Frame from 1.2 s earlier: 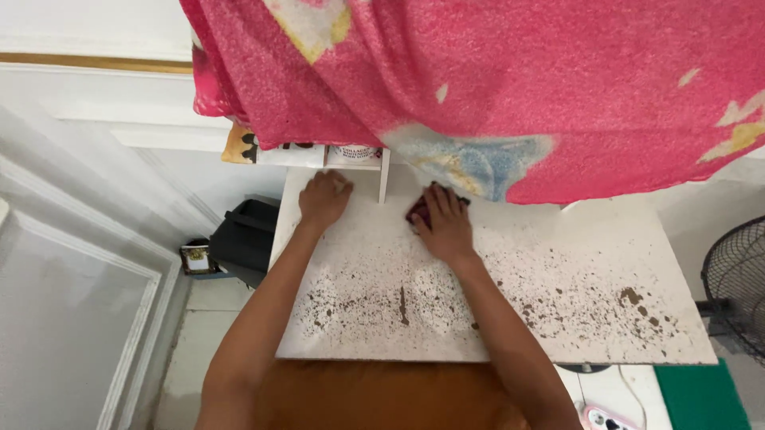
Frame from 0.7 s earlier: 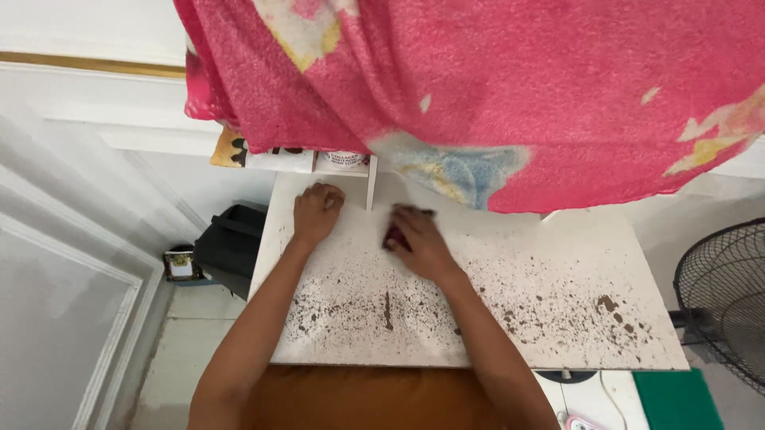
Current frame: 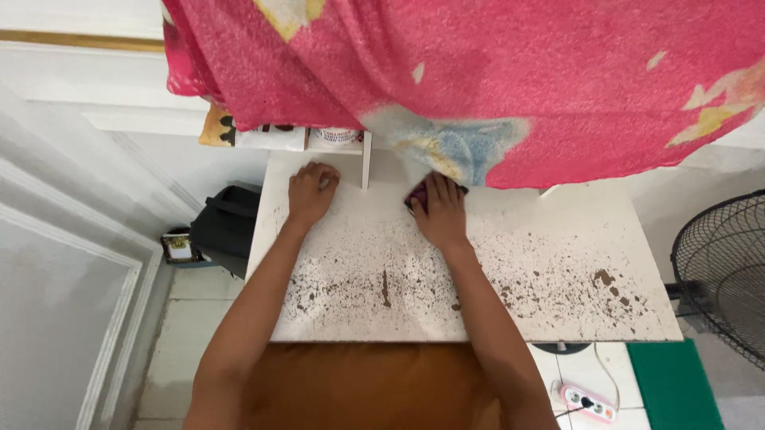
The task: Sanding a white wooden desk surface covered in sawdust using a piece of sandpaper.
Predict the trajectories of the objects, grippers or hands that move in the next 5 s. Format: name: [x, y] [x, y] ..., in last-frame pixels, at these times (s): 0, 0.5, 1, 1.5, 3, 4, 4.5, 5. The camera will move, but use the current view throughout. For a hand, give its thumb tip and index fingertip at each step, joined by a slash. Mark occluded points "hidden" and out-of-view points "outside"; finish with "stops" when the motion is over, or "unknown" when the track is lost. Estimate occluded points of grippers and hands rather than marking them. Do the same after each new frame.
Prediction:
dark maroon folded sanding pad: [430, 195] [357, 235] [428, 198] [427, 198] [405, 243] [393, 217] [522, 214] [437, 207]
left hand: [334, 177]/[335, 176] [334, 178]/[334, 177] [336, 177]/[337, 178] [335, 177]/[335, 177] [372, 204]/[363, 176] [371, 204]/[361, 174] [374, 206]/[366, 177] [374, 208]/[367, 179]
right hand: [414, 200]/[430, 175] [344, 259]/[343, 218] [413, 206]/[430, 177] [408, 207]/[423, 178] [389, 263]/[397, 226] [375, 232]/[385, 199] [503, 215]/[525, 193] [419, 218]/[435, 189]

